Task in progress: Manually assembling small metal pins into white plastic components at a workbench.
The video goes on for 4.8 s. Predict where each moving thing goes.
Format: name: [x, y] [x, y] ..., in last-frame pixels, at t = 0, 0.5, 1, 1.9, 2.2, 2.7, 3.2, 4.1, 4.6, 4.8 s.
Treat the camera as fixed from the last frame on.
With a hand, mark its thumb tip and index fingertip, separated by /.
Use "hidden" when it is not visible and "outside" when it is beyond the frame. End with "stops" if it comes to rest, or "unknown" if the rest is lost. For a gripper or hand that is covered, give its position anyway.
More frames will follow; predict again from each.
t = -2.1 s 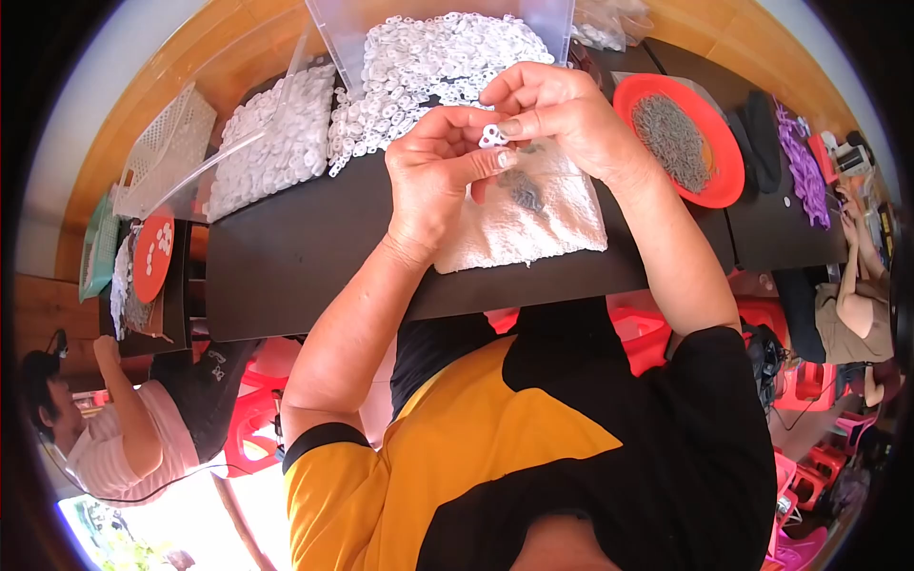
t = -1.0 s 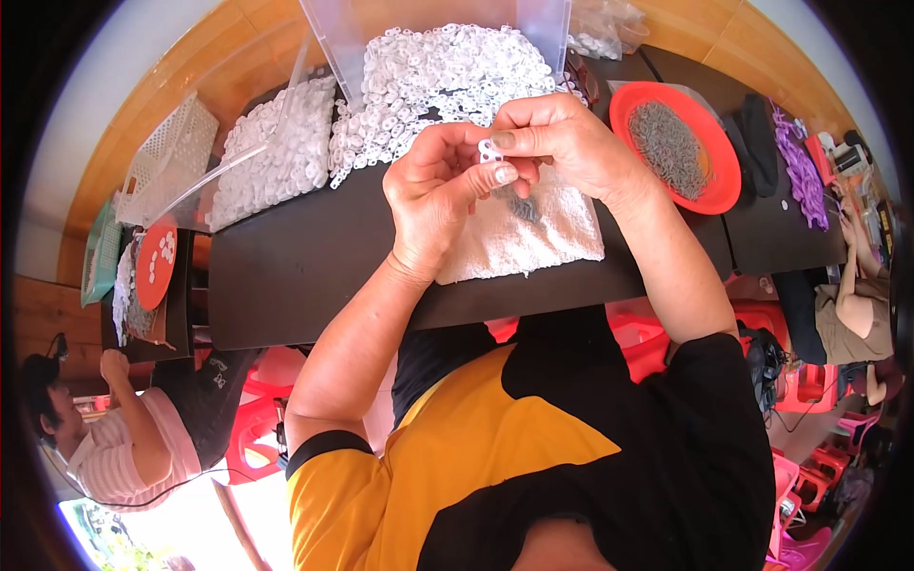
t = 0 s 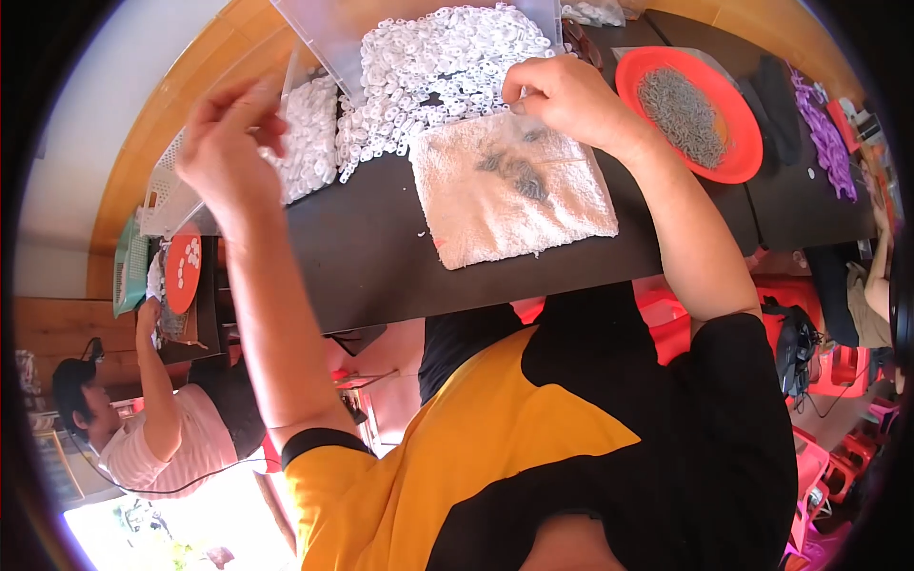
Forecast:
left hand: [264, 85]/[260, 82] [415, 122]/[410, 113] [463, 136]/[470, 152] [460, 132]/[472, 141] [473, 139]/[483, 135] [382, 142]/[383, 135] [407, 136]/[407, 130] [473, 111]/[468, 87] [463, 114]/[467, 116] [455, 111]/[456, 115]
right hand: [521, 101]/[516, 96] [491, 139]/[488, 138] [493, 134]/[491, 129] [488, 126]/[480, 121] [498, 107]/[488, 100] [486, 133]/[484, 130] [489, 126]/[483, 124] [495, 100]/[486, 98] [484, 107]/[478, 102] [487, 106]/[482, 102]

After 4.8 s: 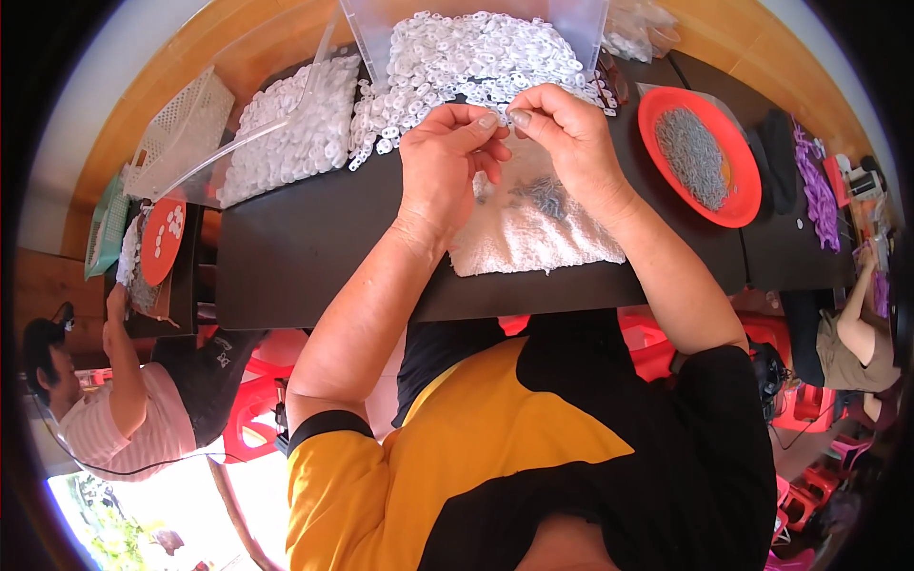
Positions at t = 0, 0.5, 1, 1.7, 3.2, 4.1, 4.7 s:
right hand: [521, 118]/[516, 112] [520, 123]/[515, 116] [522, 124]/[517, 118] [507, 127]/[502, 130] [526, 54]/[521, 52] [549, 109]/[540, 109] [559, 137]/[568, 133]

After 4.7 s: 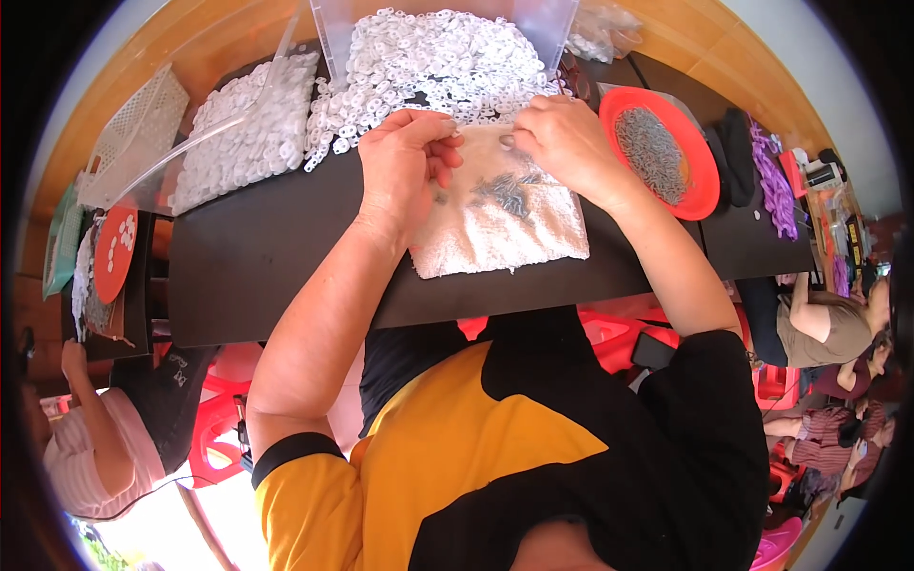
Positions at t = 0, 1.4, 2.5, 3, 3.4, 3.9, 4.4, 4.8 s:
small white plastic component: hidden [483, 112] [475, 119] [477, 119] [491, 138] [494, 142] [498, 151] [492, 155]
left hand: [448, 126]/[446, 125] [460, 126]/[451, 123] [463, 134]/[456, 130] [479, 132]/[466, 119] [504, 155]/[492, 123] [507, 162]/[491, 132] [517, 173]/[492, 146] [516, 176]/[491, 151]
right hand: [520, 137]/[529, 133] [495, 108]/[487, 102] [490, 119]/[484, 115] [493, 115]/[484, 109] [508, 123]/[492, 104] [502, 124]/[499, 148] [505, 139]/[506, 163] [499, 146]/[511, 171]

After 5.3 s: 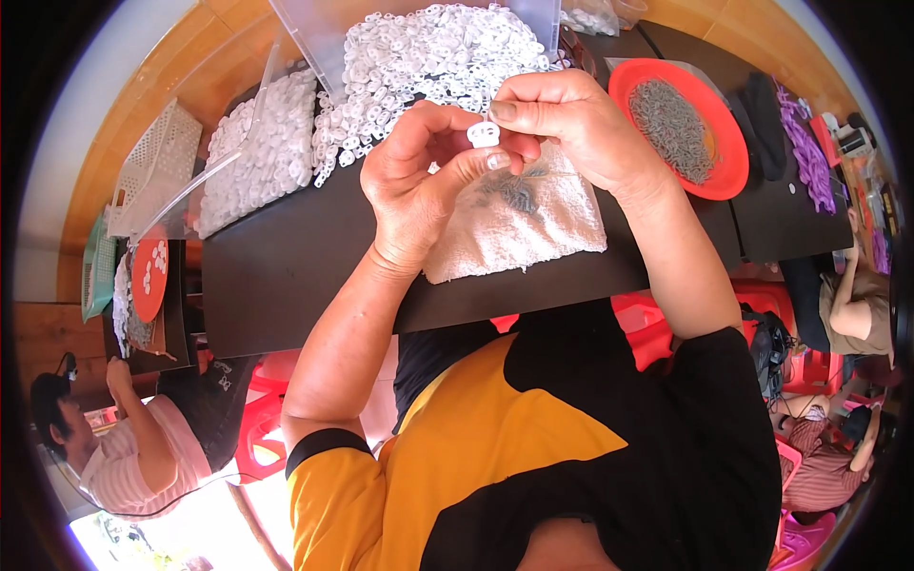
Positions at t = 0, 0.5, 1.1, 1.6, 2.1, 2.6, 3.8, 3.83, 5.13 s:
small white plastic component: [483, 134] [291, 79] hidden hidden hidden hidden hidden hidden hidden
left hand: [498, 152]/[475, 128] [298, 81]/[282, 80] [445, 131]/[436, 121] [456, 150]/[453, 150] [438, 203]/[437, 199] [467, 209]/[464, 203] [359, 164]/[348, 161] [361, 165]/[349, 159] [377, 163]/[368, 154]
right hand: [497, 110]/[495, 137] [534, 122]/[527, 119] [544, 131]/[541, 128] [534, 133]/[529, 131] [504, 149]/[503, 146] [500, 148]/[497, 144] [485, 141]/[484, 136] [485, 143]/[483, 138] [477, 144]/[483, 141]

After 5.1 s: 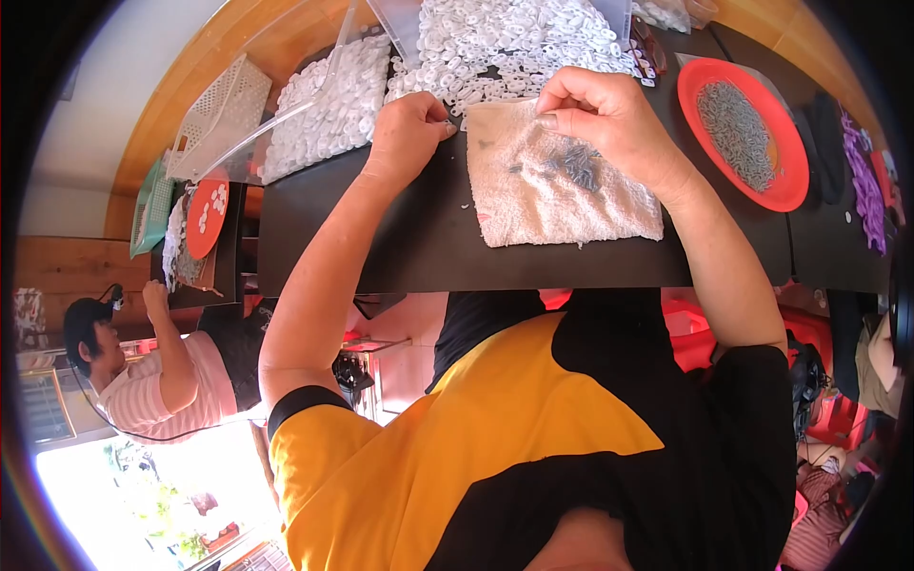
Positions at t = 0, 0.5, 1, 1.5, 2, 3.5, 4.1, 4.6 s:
left hand: [448, 129]/[439, 120] [445, 119]/[440, 113] [543, 99]/[548, 88] [521, 105]/[525, 97] [526, 90]/[527, 77] [537, 102]/[536, 103] [525, 100]/[525, 102] [530, 107]/[528, 110]
right hand: [547, 119]/[553, 117] [588, 205]/[572, 193] [358, 345]/[325, 341] [334, 420]/[312, 406] [553, 55]/[553, 60] [554, 95]/[554, 98] [547, 95]/[546, 101] [553, 107]/[545, 105]

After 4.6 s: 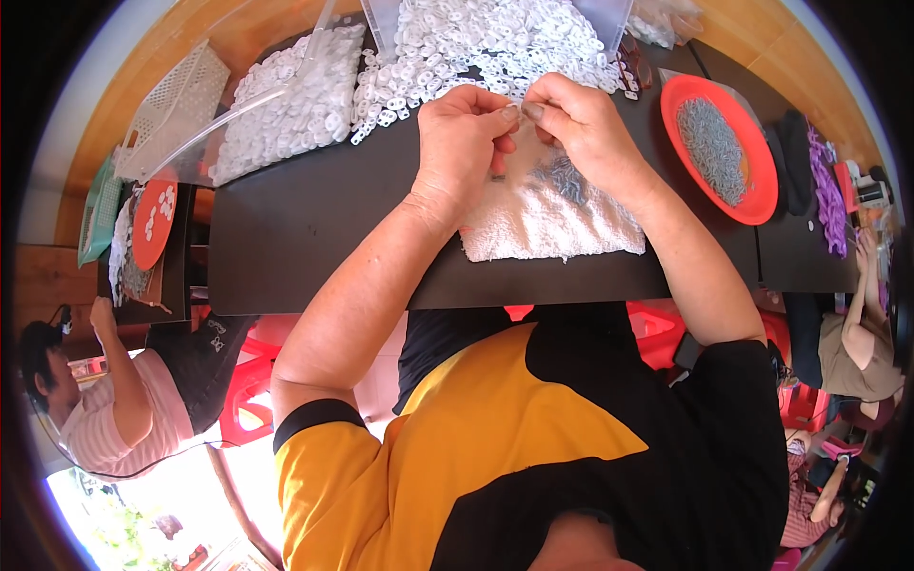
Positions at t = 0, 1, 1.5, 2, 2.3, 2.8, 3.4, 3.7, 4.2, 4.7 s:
small white plastic component: hidden hidden [539, 72] [539, 92] [526, 96] [542, 109] [545, 119] stops
left hand: [516, 113]/[513, 116] [519, 111]/[517, 110] [506, 96]/[505, 97] [517, 102]/[509, 102] [519, 103]/[511, 103] [553, 127]/[537, 94] [557, 138]/[543, 104] [559, 141]/[544, 105] [554, 147]/[541, 112] [563, 150]/[544, 110]
right hand: [539, 115]/[530, 112] [514, 85]/[508, 77] [547, 63]/[538, 70] [548, 83]/[540, 90] [539, 88]/[532, 95] [558, 91]/[545, 101] [558, 105]/[555, 127] [558, 107]/[555, 131] [556, 108]/[562, 140] [567, 106]/[569, 137]

